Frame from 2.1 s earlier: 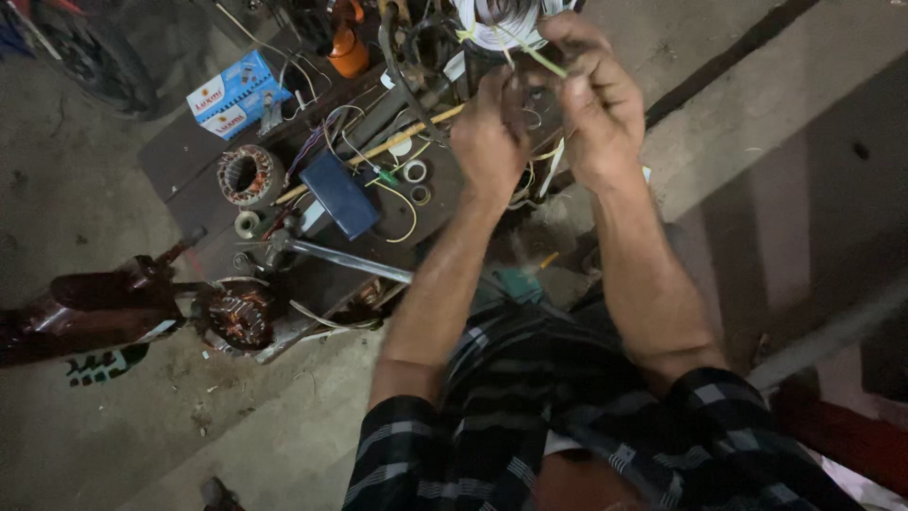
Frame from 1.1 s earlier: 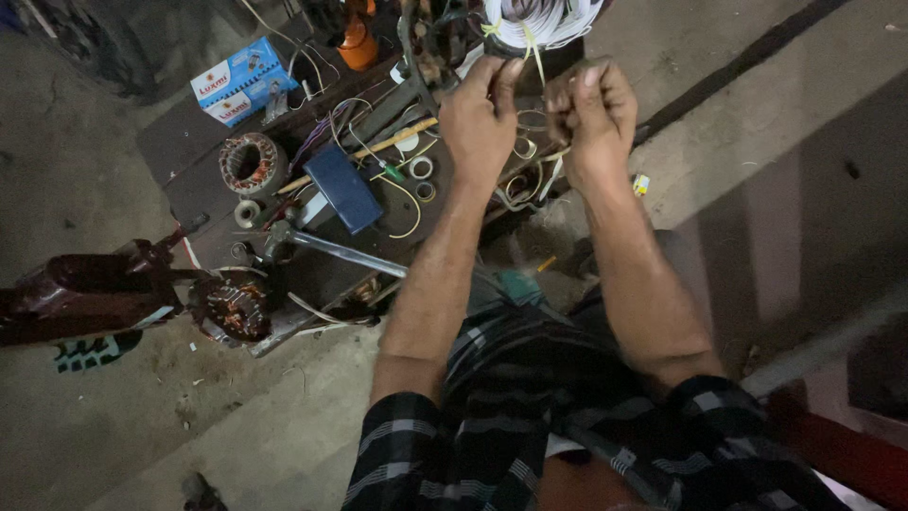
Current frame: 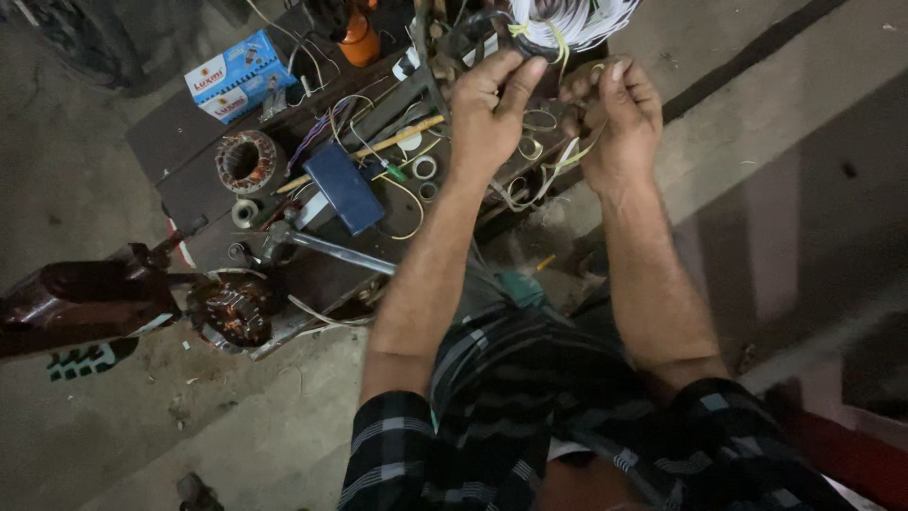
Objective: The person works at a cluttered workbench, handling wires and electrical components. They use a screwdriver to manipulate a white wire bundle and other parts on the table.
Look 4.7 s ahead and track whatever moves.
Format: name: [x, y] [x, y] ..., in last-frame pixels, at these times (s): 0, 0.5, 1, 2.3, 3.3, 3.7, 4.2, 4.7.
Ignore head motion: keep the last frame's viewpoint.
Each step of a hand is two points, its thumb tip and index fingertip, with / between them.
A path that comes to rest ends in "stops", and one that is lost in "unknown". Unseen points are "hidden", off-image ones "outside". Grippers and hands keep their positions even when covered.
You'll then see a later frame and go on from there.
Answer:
white wire coil: [570, 18] [572, 24] [598, 28] stops
long yellow tying string: [565, 74] [566, 98] [580, 57] [584, 83] [553, 94] [563, 101] [560, 109] [565, 113]
left hand: [541, 63]/[535, 70] [531, 57]/[505, 76] [548, 113]/[538, 82] [575, 112]/[561, 102] [565, 100]/[567, 107] [572, 188]/[563, 183] [595, 172]/[595, 167] [544, 93]/[533, 76]
right hand: [617, 64]/[599, 85] [632, 113]/[609, 130] [593, 76]/[608, 65] [605, 98]/[592, 84] [558, 122]/[552, 119] [560, 123]/[558, 89] [566, 131]/[568, 135] [569, 101]/[571, 133]

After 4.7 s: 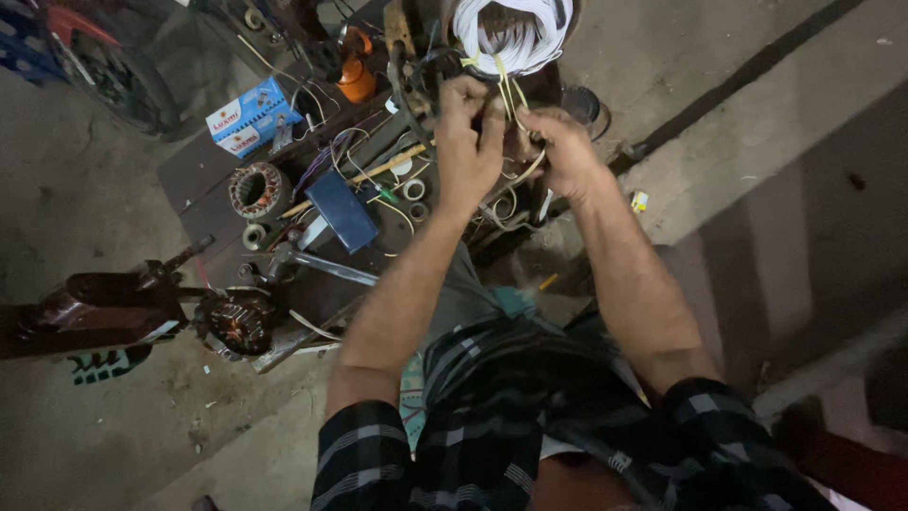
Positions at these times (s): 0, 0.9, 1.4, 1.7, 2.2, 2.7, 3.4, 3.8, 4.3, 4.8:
long yellow tying string: [518, 116] [512, 110] [510, 97] [523, 122] [491, 104] [513, 93] [514, 96] [501, 101] [509, 90] [510, 91]
left hand: [494, 98]/[481, 82] [509, 119]/[530, 90] [512, 120]/[509, 109] [497, 139]/[505, 146] [423, 121]/[430, 131] [503, 137]/[509, 152] [488, 102]/[490, 116] [518, 137]/[525, 146] [497, 100]/[497, 109] [493, 48]/[486, 46]
right hand: [525, 107]/[528, 137] [518, 116]/[531, 143] [523, 122]/[522, 146] [540, 123]/[549, 129] [554, 97]/[569, 117] [538, 121]/[580, 112] [547, 88]/[558, 82] [523, 64]/[554, 84] [523, 80]/[555, 110] [528, 96]/[551, 118]

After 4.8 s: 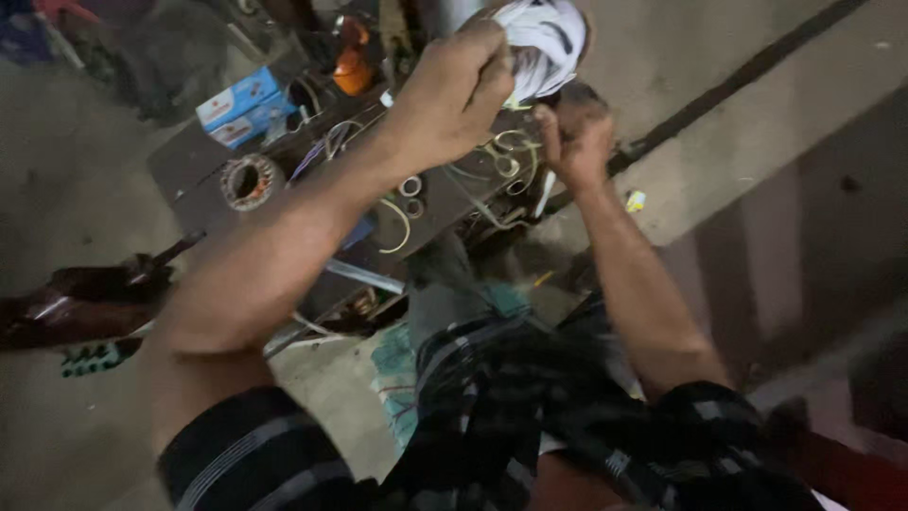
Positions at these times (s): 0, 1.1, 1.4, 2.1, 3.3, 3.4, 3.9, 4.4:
white wire coil: [536, 45] [536, 45] [536, 45] [536, 45] [536, 45] [564, 76] [574, 65] [566, 59]
long yellow tying string: [522, 105] [524, 153] [527, 145] [572, 116] [573, 127] [565, 113] stops
brass-handled scissors: [493, 167] [493, 167] [493, 167] [493, 167] [493, 167] [493, 167] [493, 167] [520, 164]
left hand: [506, 57]/[499, 53] [531, 237]/[526, 224] [554, 230]/[539, 197] [453, 137]/[451, 131] [523, 161]/[536, 141] [520, 141]/[551, 119] [529, 129]/[531, 99] [528, 124]/[532, 94]
right hand: [538, 104]/[560, 127] [555, 208]/[535, 177] [562, 171]/[557, 172] [705, 85]/[712, 93] [677, 89]/[700, 87] [631, 124]/[665, 116] [563, 129]/[563, 96] [567, 113]/[557, 94]

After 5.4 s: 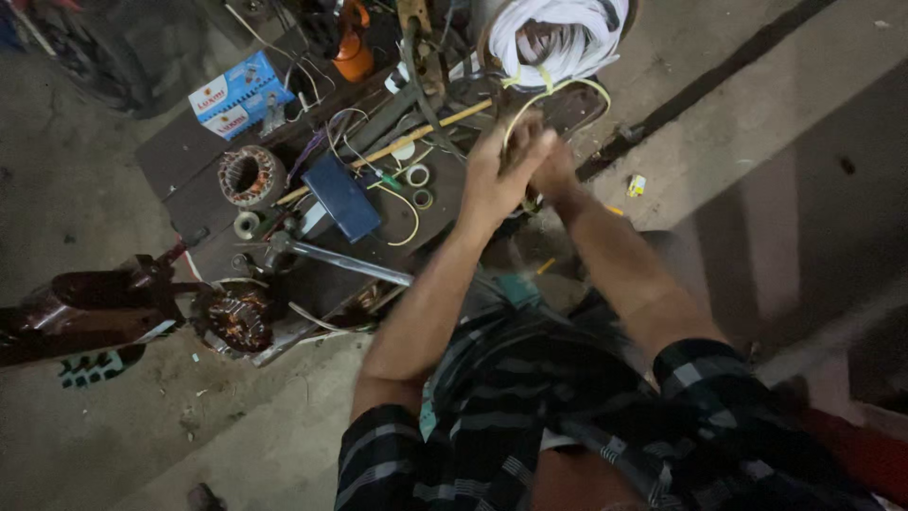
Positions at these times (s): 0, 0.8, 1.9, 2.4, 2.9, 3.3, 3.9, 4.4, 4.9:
long yellow tying string: [536, 99] [550, 125] [534, 146] [528, 157] [480, 246] [474, 242] [508, 164] [626, 108] [632, 105]
brass-handled scissors: [536, 146] [639, 183] [641, 87] [641, 105] [555, 156] [519, 145] [522, 153] stops
left hand: [552, 145]/[537, 111] [542, 164]/[560, 160] [546, 171]/[553, 185] [542, 178]/[550, 195] [491, 262]/[496, 270] [487, 255]/[495, 259] [511, 151]/[502, 142] [566, 99]/[574, 61] [575, 98]/[575, 91]
right hand: [513, 144]/[506, 135] [613, 225]/[626, 223] [689, 127]/[718, 93] [688, 144]/[692, 129] [565, 186]/[589, 175] [535, 155]/[538, 153] [595, 95]/[611, 96] [603, 82]/[602, 78] [601, 66]/[610, 82]

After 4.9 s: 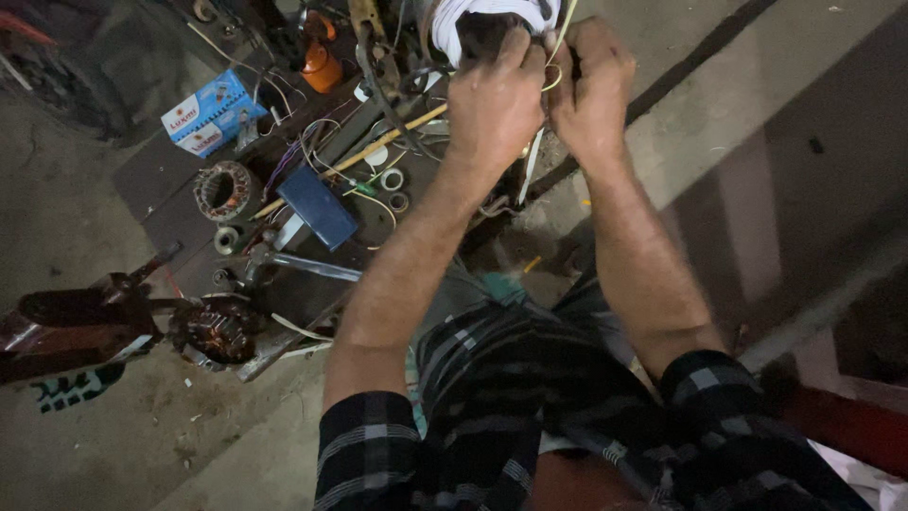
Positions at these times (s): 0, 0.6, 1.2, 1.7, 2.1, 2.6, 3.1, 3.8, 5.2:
white wire coil: [494, 20] [490, 7] [480, 1] outside [460, 15] stops
long yellow tying string: [556, 57] [556, 38] [549, 16] [548, 16] [427, 113] [427, 108] [400, 79] [449, 175] [538, 195]
short yellow string offcut: hidden hidden hidden hidden hidden hidden hidden [412, 136] [372, 189]
left hand: [532, 70]/[531, 63] [520, 66]/[527, 52] [528, 71]/[532, 54] [527, 62]/[532, 45] [451, 95]/[472, 107] [461, 104]/[456, 86] [436, 78]/[437, 68] [383, 114]/[417, 114] [393, 202]/[384, 200]
right hand: [554, 34]/[566, 50] [565, 19]/outside [567, 33]/outside [563, 26]/outside [591, 53]/[595, 48] [506, 43]/[517, 57] [525, 37]/[526, 60] [450, 181]/[445, 174] [580, 180]/[578, 163]

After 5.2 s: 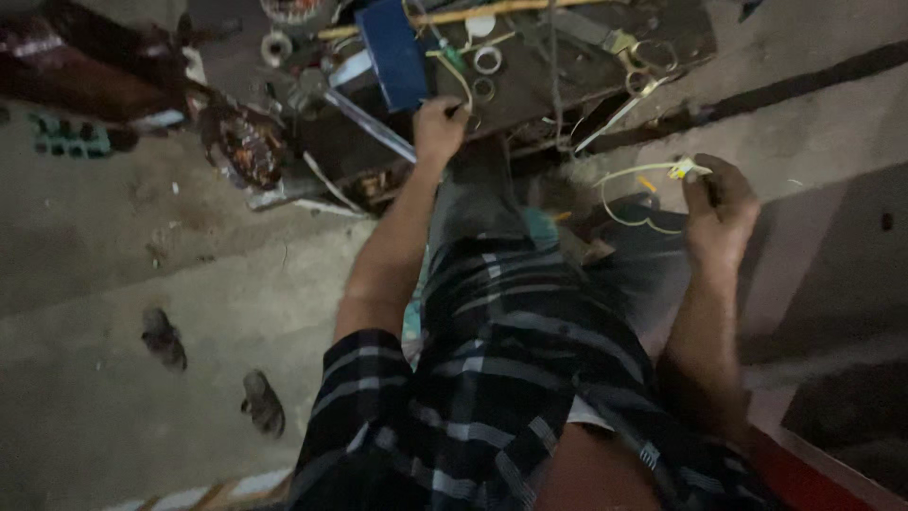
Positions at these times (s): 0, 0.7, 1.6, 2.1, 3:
long yellow tying string: [638, 173] [651, 179] [635, 137] [670, 100] [665, 143]
short yellow string offcut: [460, 82] [459, 91] [487, 81] stops
left hand: [470, 107]/[460, 101] [456, 54]/[454, 50] [619, 146]/[619, 131] [619, 77]/[614, 52] [671, 2]/outside
right hand: [694, 178]/[701, 159] [696, 196]/[693, 180] [668, 138]/[680, 121] [709, 125]/[713, 114] [685, 174]/[690, 170]

